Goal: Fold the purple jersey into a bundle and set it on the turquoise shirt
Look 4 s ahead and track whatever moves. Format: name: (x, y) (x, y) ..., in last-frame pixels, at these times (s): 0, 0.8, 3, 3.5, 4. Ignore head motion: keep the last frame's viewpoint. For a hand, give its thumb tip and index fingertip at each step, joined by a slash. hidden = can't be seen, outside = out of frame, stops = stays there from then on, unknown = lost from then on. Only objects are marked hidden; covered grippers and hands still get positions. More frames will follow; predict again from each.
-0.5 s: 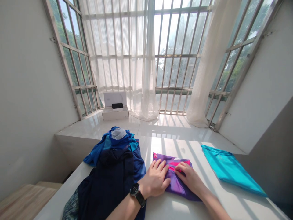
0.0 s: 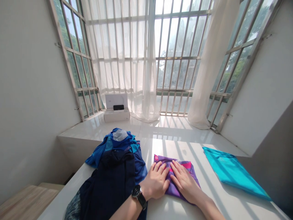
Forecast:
purple jersey: (175, 177) (174, 178) outside outside (174, 219)
left hand: (170, 182)/(170, 168) (172, 181)/(167, 164) (175, 219)/outside (151, 219)/(154, 196) (153, 188)/(169, 185)
right hand: (172, 177)/(169, 165) (174, 175)/(174, 163) outside outside outside

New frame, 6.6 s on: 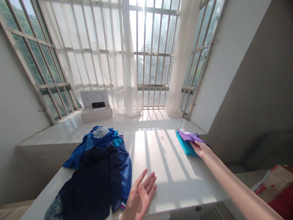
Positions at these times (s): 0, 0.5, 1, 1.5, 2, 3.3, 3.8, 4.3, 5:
navy shirt with patterned sleeves: (93, 183) (93, 183) (93, 183) (93, 183) (93, 183) (121, 175) (141, 176) (150, 174) (146, 171)

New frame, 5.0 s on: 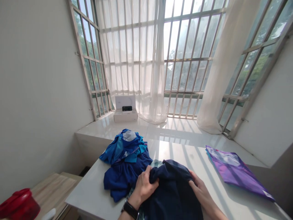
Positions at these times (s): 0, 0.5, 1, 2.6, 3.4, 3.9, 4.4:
navy shirt with patterned sleeves: (172, 192) (175, 193) (175, 192) (180, 187) (202, 198) (207, 205) (203, 208)
left hand: (156, 179)/(155, 174) (153, 179)/(156, 169) (159, 181)/(152, 172) (145, 153)/(148, 148) (159, 171)/(164, 168) (157, 181)/(159, 182) (156, 189)/(161, 191)
right hand: (186, 178)/(184, 170) (190, 171)/(185, 168) unknown

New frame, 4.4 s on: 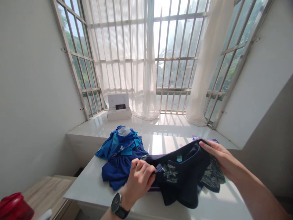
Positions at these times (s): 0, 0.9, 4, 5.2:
navy shirt with patterned sleeves: (185, 174) (187, 181) (200, 197) (161, 167)
left hand: (151, 172)/(154, 172) (145, 161)/(149, 153) (161, 197)/(159, 205) (140, 130)/(144, 128)
right hand: (199, 141)/(195, 145) (195, 145)/(191, 151) (213, 155)/(218, 160) (198, 124)/(199, 126)

